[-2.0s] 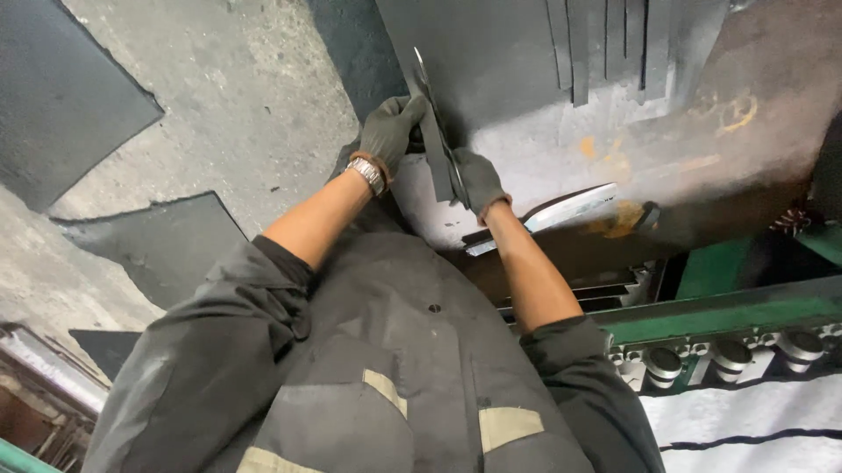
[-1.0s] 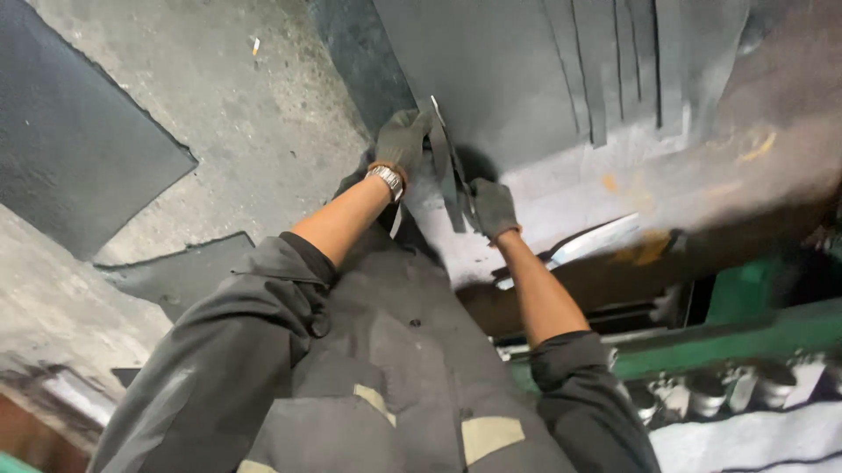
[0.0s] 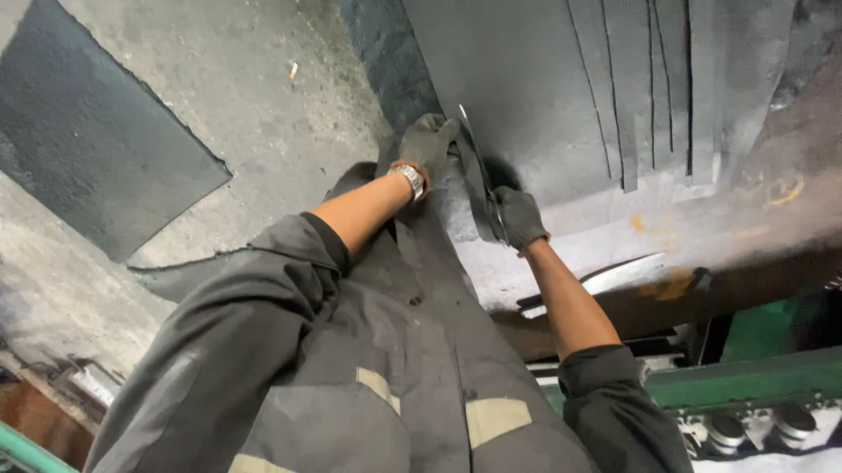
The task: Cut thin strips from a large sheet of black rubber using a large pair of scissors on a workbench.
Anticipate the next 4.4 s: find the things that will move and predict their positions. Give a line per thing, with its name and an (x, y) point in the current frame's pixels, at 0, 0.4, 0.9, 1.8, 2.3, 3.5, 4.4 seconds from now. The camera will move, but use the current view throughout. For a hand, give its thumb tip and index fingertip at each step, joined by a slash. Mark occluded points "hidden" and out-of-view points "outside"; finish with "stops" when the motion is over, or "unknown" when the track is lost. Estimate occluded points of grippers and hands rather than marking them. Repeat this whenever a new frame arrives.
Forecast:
large metal scissors: (483, 175) (476, 175) (475, 146) (475, 148) (472, 113) (468, 87) (465, 94)
long thin black rubber strip: (474, 184) (467, 178) (472, 167) (466, 148) (469, 146) (466, 131) (463, 124)
left hand: (454, 122)/(451, 124) (453, 122)/(448, 124) (463, 130)/(464, 140) (449, 83)/(445, 90) (457, 97)/(452, 107) (454, 57)/(457, 65) (436, 21)/(436, 29)
right hand: (493, 198)/(493, 195) (486, 200)/(491, 201) (484, 179)/(488, 176) (485, 175)/(489, 177) (483, 139)/(481, 148) (485, 115)/(480, 120) (477, 130)/(482, 135)

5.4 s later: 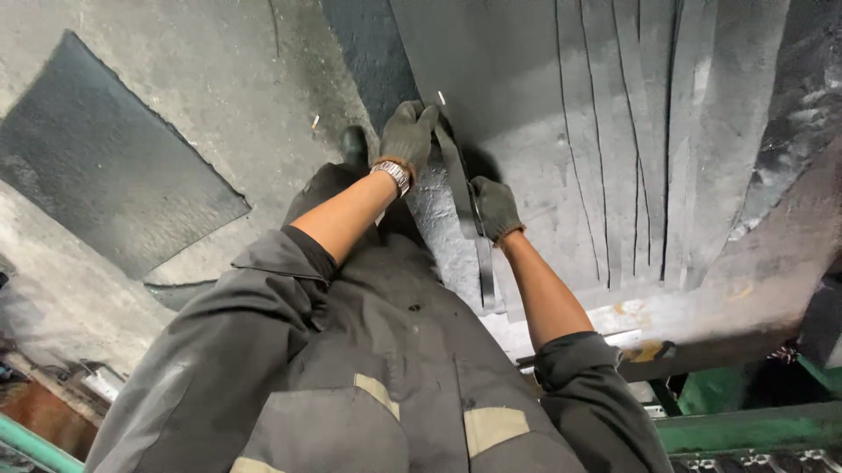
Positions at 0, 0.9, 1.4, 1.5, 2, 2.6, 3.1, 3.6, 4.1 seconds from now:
large metal scissors: (462, 166) (456, 140) (453, 141) (453, 143) (451, 147) (455, 121) (450, 122) (450, 127) (457, 135)
long thin black rubber strip: (459, 191) (452, 171) (447, 175) (448, 176) (444, 172) (454, 170) (447, 172) (445, 175) (454, 182)
left hand: (431, 110)/(424, 111) (438, 115)/(436, 122) (422, 80)/(414, 86) (422, 79)/(415, 85) (419, 77)/(421, 84) (441, 101)/(439, 111) (417, 62)/(418, 70) (416, 61)/(415, 65) (429, 76)/(428, 83)
right hand: (472, 191)/(472, 192) (461, 164)/(464, 165) (457, 168)/(460, 168) (458, 170)/(460, 170) (462, 167)/(462, 174) (461, 149)/(458, 155) (449, 158)/(456, 160) (454, 155)/(456, 158) (461, 156)/(464, 161)

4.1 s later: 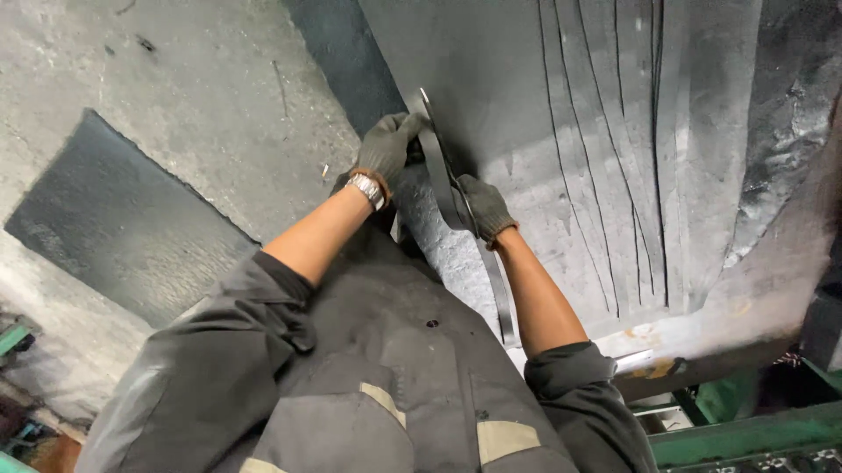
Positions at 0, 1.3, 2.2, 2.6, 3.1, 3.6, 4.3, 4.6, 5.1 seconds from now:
large metal scissors: (449, 164) (449, 168) (435, 145) (433, 138) (429, 108) (424, 109) (442, 99) (451, 146) (451, 146)
long thin black rubber strip: (449, 210) (458, 226) (443, 208) (442, 207) (445, 189) (434, 179) (429, 190) (468, 239) (475, 215)
left hand: (415, 114)/(415, 120) (421, 115)/(423, 125) (402, 84)/(403, 92) (402, 88)/(406, 96) (409, 83)/(407, 93) (390, 55)/(388, 61) (414, 118)/(421, 122) (456, 157)/(459, 146) outside
right hand: (453, 183)/(457, 188) (460, 185)/(464, 188) (445, 167)/(451, 172) (445, 162)/(448, 163) (437, 132)/(444, 139) (435, 135)/(440, 141) (434, 127)/(459, 123) (454, 214)/(436, 206) (493, 348)/(491, 339)

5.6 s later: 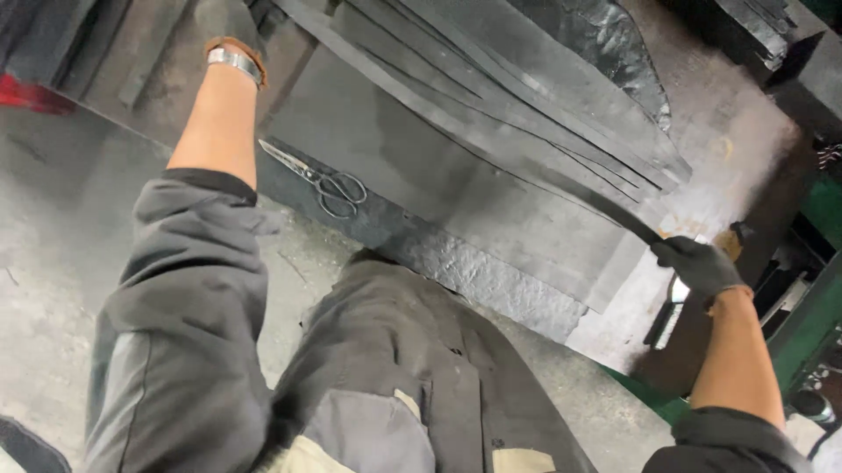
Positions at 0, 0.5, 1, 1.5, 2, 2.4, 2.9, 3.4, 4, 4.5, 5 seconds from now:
large metal scissors: (316, 180) (315, 186) (338, 193) (487, 319) (556, 419) (589, 436) (618, 400) (694, 379) (709, 341) (668, 344) (657, 341)
long thin black rubber strip: (454, 129) (642, 295) stops
left hand: (239, 30)/(251, 41) (279, 149)/(258, 152) (322, 151)/(323, 156) (494, 284)/(490, 295) (547, 336)/(541, 348) (572, 339)/(565, 355) (565, 337)/(564, 347) (616, 363)/(620, 370) (634, 346)/(634, 351) (613, 338)/(615, 335) (610, 336)/(614, 334)
right hand: (650, 251)/(654, 247) (536, 284)/(545, 281) (451, 322)/(452, 316) (476, 354)/(494, 344) (548, 434)/(553, 444) (588, 446)/(591, 458) (624, 428)/(646, 434) (719, 406)/(720, 402) (739, 361)/(738, 360) (686, 363)/(701, 361) (675, 363)/(693, 357)

